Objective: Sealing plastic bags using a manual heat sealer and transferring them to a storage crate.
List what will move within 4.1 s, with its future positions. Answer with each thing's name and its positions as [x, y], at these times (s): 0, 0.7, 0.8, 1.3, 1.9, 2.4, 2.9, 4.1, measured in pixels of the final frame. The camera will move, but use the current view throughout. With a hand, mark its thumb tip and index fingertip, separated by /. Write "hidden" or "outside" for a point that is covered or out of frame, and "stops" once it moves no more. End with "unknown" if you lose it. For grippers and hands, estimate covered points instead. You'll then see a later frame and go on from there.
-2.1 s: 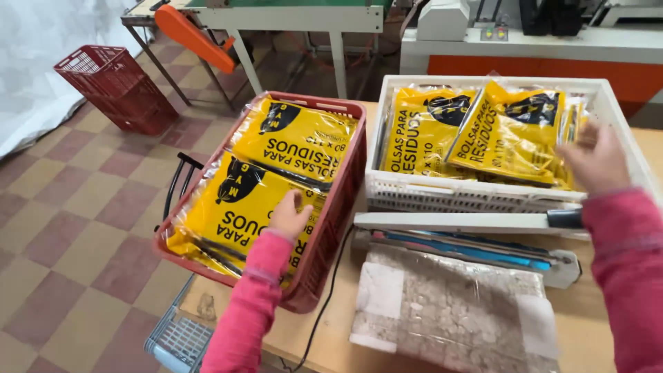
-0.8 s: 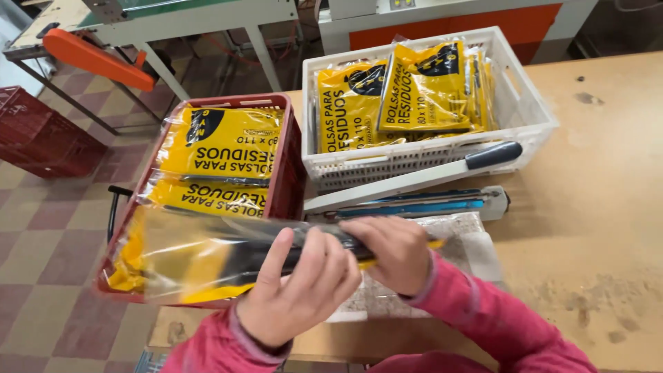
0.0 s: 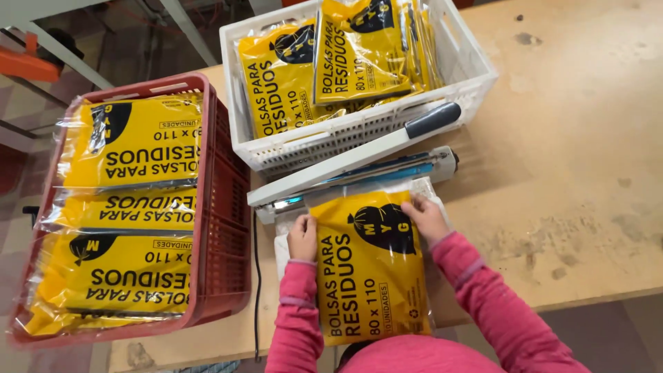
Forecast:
yellow pack of waste bags: [370, 267] [369, 263] [369, 266] [374, 259] [372, 254] [374, 253] [376, 248] [378, 255]
left hand: [313, 216]/[317, 218] [302, 208]/[299, 210] [301, 211]/[297, 212] [300, 210]/[296, 210] [302, 209]/[295, 210] [401, 228]/[384, 198] [321, 209]/[315, 207] [304, 211]/[299, 215]
right hand: [403, 204]/[410, 197] [397, 188]/[400, 185] [398, 187]/[401, 185] [394, 179]/[395, 179] [395, 175]/[394, 172] [395, 174]/[397, 170] [385, 162]/[396, 171] [400, 176]/[400, 173]

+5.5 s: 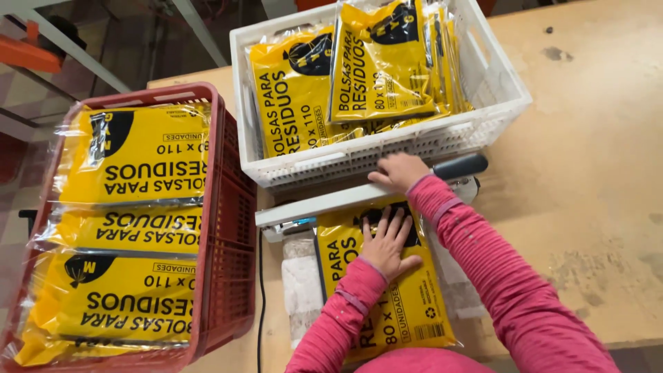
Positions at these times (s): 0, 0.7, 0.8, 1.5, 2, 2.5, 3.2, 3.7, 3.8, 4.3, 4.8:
yellow pack of waste bags: [383, 278] [383, 281] [383, 282] [383, 282] [383, 280] [386, 264] [367, 281] [372, 311] [370, 308] [365, 300] [363, 297]
left hand: [422, 260]/[410, 218] [335, 262]/[310, 252] [333, 263]/[310, 256] [342, 257]/[318, 254] [346, 257]/[317, 251] [341, 257]/[324, 255] [318, 282]/[313, 280] [309, 269]/[310, 266] [304, 270]/[306, 266] [298, 265]/[298, 261] [298, 258]/[297, 252]
right hand: [368, 173]/[383, 172] [368, 190]/[383, 182] [367, 189]/[383, 181] [367, 189]/[384, 183] [367, 188]/[383, 183] [374, 175]/[381, 170] [401, 282]/[401, 256] [411, 223]/[404, 232] [406, 233]/[402, 225] [406, 231]/[410, 218] [398, 235]/[399, 231]

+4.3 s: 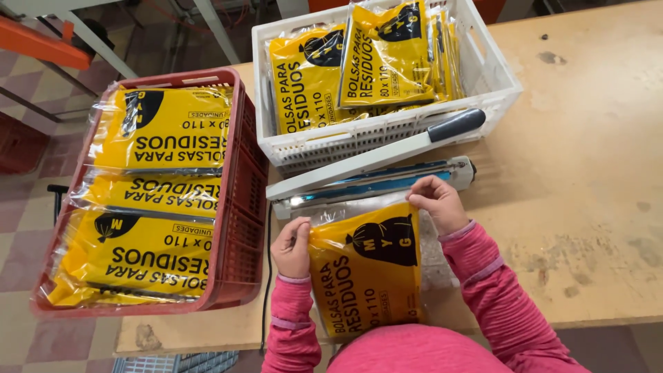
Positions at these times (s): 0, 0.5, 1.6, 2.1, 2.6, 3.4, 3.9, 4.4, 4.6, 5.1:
yellow pack of waste bags: [367, 269] [364, 268] [407, 29] [395, 49] stops
yellow pack of waste bags: [161, 128] [161, 128] [161, 128] [175, 128] [157, 76] [392, 261] stops
left hand: [306, 222]/[307, 218] [306, 217]/[305, 212] [215, 205]/[211, 199] [168, 152]/[165, 171] [156, 100]/[144, 103] [334, 220]/[336, 223] [324, 205]/[320, 205] stops
right hand: [406, 199]/[409, 187] [399, 205]/[400, 201] outside [418, 213]/[408, 202] [405, 237]/[398, 229] [421, 226]/[432, 206] [416, 186]/[419, 187] [421, 181]/[418, 179] [421, 183]/[417, 178] [430, 172]/[423, 168]

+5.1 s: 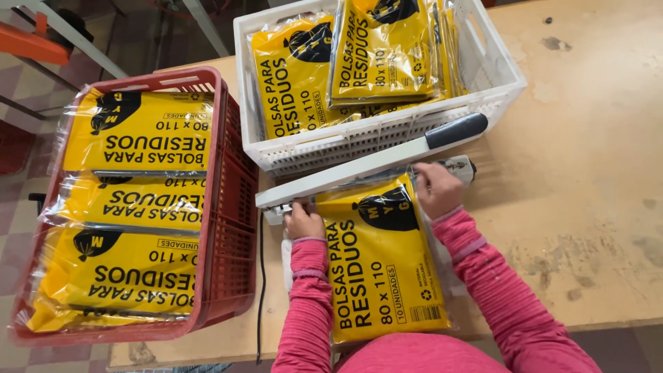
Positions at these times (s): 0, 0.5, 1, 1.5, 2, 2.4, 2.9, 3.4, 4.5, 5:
manual heat sealer with lever arm: [372, 164] [368, 171] [362, 179] [362, 178] [362, 180] [363, 179] [361, 174] [373, 162] stops
yellow pack of waste bags: [381, 261] [380, 258] [378, 257] [376, 255] [376, 258] [376, 258] [377, 253] [375, 251] [323, 68] [323, 68]
left hand: [309, 208]/[306, 206] [310, 202]/[302, 205] [326, 221]/[311, 221] [340, 229]/[318, 234] [346, 238]/[321, 242] [346, 236]/[323, 243] [348, 240]/[325, 240] [337, 249]/[332, 242] [163, 175]/[164, 184] [130, 143]/[124, 146]
right hand: [418, 172]/[411, 168] [368, 153]/[384, 158] [366, 165]/[383, 166] [363, 164]/[381, 166] [364, 165]/[381, 165] [366, 166]/[382, 165] [366, 161]/[378, 160] [398, 218]/[410, 190] [380, 146]/[380, 127] [422, 268]/[415, 264]

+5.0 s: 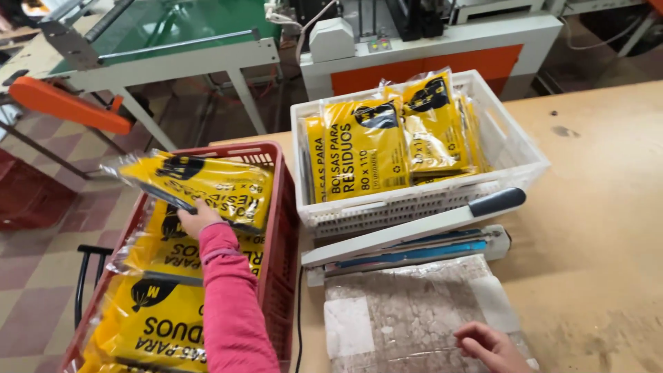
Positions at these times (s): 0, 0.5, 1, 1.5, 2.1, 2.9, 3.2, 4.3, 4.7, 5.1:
manual heat sealer with lever arm: [414, 230] [414, 230] [414, 230] [414, 230] [414, 230] [414, 230] [414, 230] [412, 232] [410, 241] [404, 248]
yellow pack of waste bags: [199, 189] [307, 200] [419, 330] [430, 344] [427, 332] [424, 328] [422, 329] [426, 327] [427, 329] [427, 336]
left hand: [195, 201]/[187, 204] [274, 263]/[269, 264] [360, 298]/[359, 294] [397, 284]/[393, 280] [435, 309]/[427, 281] [352, 273]/[349, 272] [348, 274]/[347, 269] [430, 293]/[420, 267] [478, 309]/[461, 268] [478, 313]/[463, 271]
right hand: [464, 340]/[456, 336] [427, 280]/[428, 242] [449, 295]/[451, 282] [438, 262]/[444, 264] [445, 253]/[449, 249] [444, 248]/[452, 247] [441, 244]/[442, 239] [410, 212]/[422, 212] [413, 232]/[427, 230] [412, 240]/[423, 236]

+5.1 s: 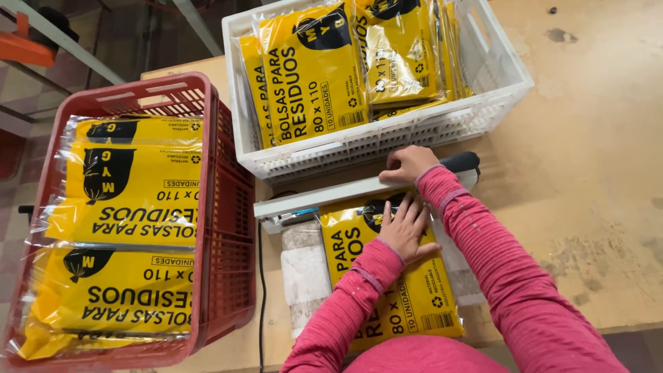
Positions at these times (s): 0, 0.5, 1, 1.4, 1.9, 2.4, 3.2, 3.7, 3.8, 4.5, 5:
yellow pack of waste bags: [390, 271] [389, 266] [390, 271] [392, 270] [391, 269] [391, 255] [347, 202] [320, 62] stops
yellow pack of waste bags: [128, 195] [128, 195] [128, 195] [128, 195] [128, 195] [128, 195] [128, 195] [145, 198] [150, 188] [264, 239] [392, 273]
left hand: [442, 248]/[430, 206] [383, 242]/[365, 219] [347, 251]/[324, 248] [350, 250]/[324, 248] [350, 250]/[326, 249] [347, 244]/[328, 244] [272, 292]/[255, 275] [121, 218]/[118, 239] [127, 210]/[116, 230] [237, 295]/[198, 286] [328, 229]/[325, 230]
right hand: [377, 176]/[390, 170] [378, 176]/[391, 172] [378, 178]/[393, 174] [379, 178]/[392, 174] [377, 176]/[391, 173] [379, 156]/[387, 152] [397, 197]/[395, 185] [378, 103]/[387, 84] [376, 153]/[378, 135] [370, 263]/[373, 197] [422, 211]/[423, 205]

